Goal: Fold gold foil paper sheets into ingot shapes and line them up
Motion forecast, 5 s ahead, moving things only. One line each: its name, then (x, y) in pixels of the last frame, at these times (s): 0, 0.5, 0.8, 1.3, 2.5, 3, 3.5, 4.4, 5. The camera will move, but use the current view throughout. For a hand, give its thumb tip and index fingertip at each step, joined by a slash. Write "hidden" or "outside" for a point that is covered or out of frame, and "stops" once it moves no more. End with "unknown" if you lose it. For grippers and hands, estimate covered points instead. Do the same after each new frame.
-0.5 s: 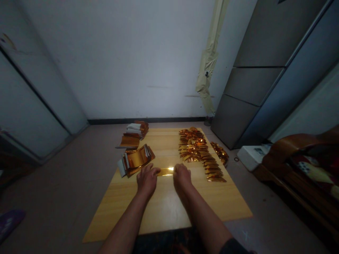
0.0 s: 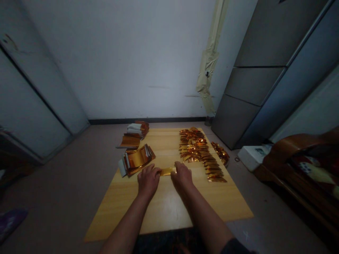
left hand: (157, 174)/(160, 170) (156, 175)/(159, 170) (157, 175)/(159, 176) (160, 177)/(162, 178) (160, 174)/(158, 177) (162, 174)/(163, 176) stops
right hand: (175, 172)/(174, 166) (174, 172)/(173, 171) (176, 174)/(172, 174) (176, 176)/(175, 180) (177, 172)/(176, 174) (174, 172)/(173, 172) (170, 175)/(172, 172) (180, 176)/(176, 174) (178, 176)/(175, 174)

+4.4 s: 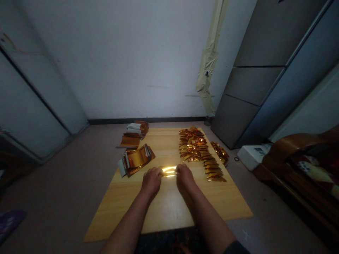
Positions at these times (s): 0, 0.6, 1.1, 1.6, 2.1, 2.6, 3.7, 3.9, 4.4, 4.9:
gold foil sheet with white back: (168, 171) (168, 172) (169, 172) (169, 174) (169, 174) (169, 175) (168, 178) stops
left hand: (159, 175)/(163, 175) (161, 176)/(163, 174) (162, 179)/(163, 180) (162, 178)/(163, 174) (162, 179)/(164, 172) (158, 182)/(164, 179) (164, 184)/(165, 185) stops
right hand: (180, 175)/(176, 174) (178, 175)/(175, 174) (179, 176)/(177, 171) (180, 176)/(177, 168) (180, 179)/(175, 175) (181, 181)/(175, 179) (174, 184)/(170, 182) (175, 184)/(172, 184) (178, 174)/(177, 161) (177, 176)/(171, 171)

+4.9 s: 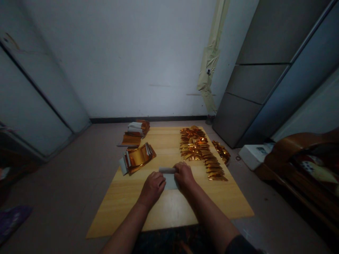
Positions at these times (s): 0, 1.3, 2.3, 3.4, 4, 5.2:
left hand: (165, 180)/(166, 182) (164, 181)/(167, 178) (166, 189)/(169, 181) (165, 188)/(170, 183) (168, 187)/(169, 186) (165, 193)/(173, 189)
right hand: (178, 174)/(172, 170) (176, 180)/(174, 179) (176, 191)/(174, 186) (178, 189)/(174, 188) (176, 184)/(176, 187) (179, 183)/(177, 185)

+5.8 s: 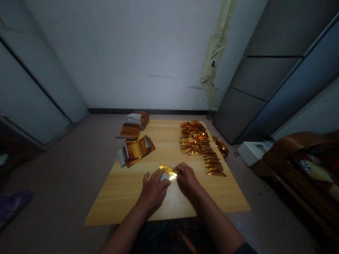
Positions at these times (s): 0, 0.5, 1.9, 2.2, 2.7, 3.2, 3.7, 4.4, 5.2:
left hand: (164, 186)/(170, 184) (167, 175)/(166, 176) (168, 179)/(169, 179) (164, 185)/(171, 182) (161, 188)/(169, 180) (162, 192)/(169, 180) (164, 192)/(169, 179) (165, 191)/(169, 182) (166, 184)/(167, 182)
right hand: (181, 177)/(173, 174) (171, 183)/(171, 182) (173, 181)/(170, 180) (172, 180)/(172, 182) (171, 175)/(172, 176) (170, 175)/(168, 172) (169, 174)/(168, 172) (172, 176)/(172, 175) (175, 174)/(171, 174)

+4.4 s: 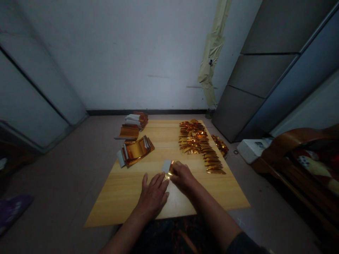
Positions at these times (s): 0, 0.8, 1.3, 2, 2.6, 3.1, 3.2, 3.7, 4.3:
left hand: (166, 191)/(169, 181) (166, 183)/(167, 181) (160, 170)/(161, 170) (163, 176)/(166, 173) (162, 174)/(165, 173) (161, 181)/(168, 175) (161, 181)/(167, 176) (161, 183)/(165, 175) (161, 183)/(168, 175)
right hand: (172, 175)/(172, 174) (175, 173)/(171, 173) (169, 181)/(169, 181) (170, 177)/(170, 180) (171, 177)/(171, 177) (173, 172)/(172, 175) (172, 171)/(172, 174) (173, 170)/(172, 172) (173, 170)/(172, 172)

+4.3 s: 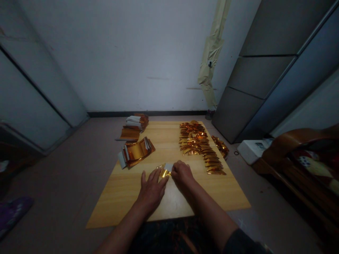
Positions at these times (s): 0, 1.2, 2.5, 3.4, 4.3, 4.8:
left hand: (162, 185)/(168, 177) (161, 186)/(168, 177) (159, 177)/(161, 177) (159, 178)/(165, 165) (160, 178)/(163, 175) (162, 178)/(165, 170)
right hand: (174, 171)/(173, 173) (172, 172)/(173, 170) (168, 181)/(168, 182) (166, 178)/(160, 180) (165, 174)/(166, 177) (166, 174)/(167, 176)

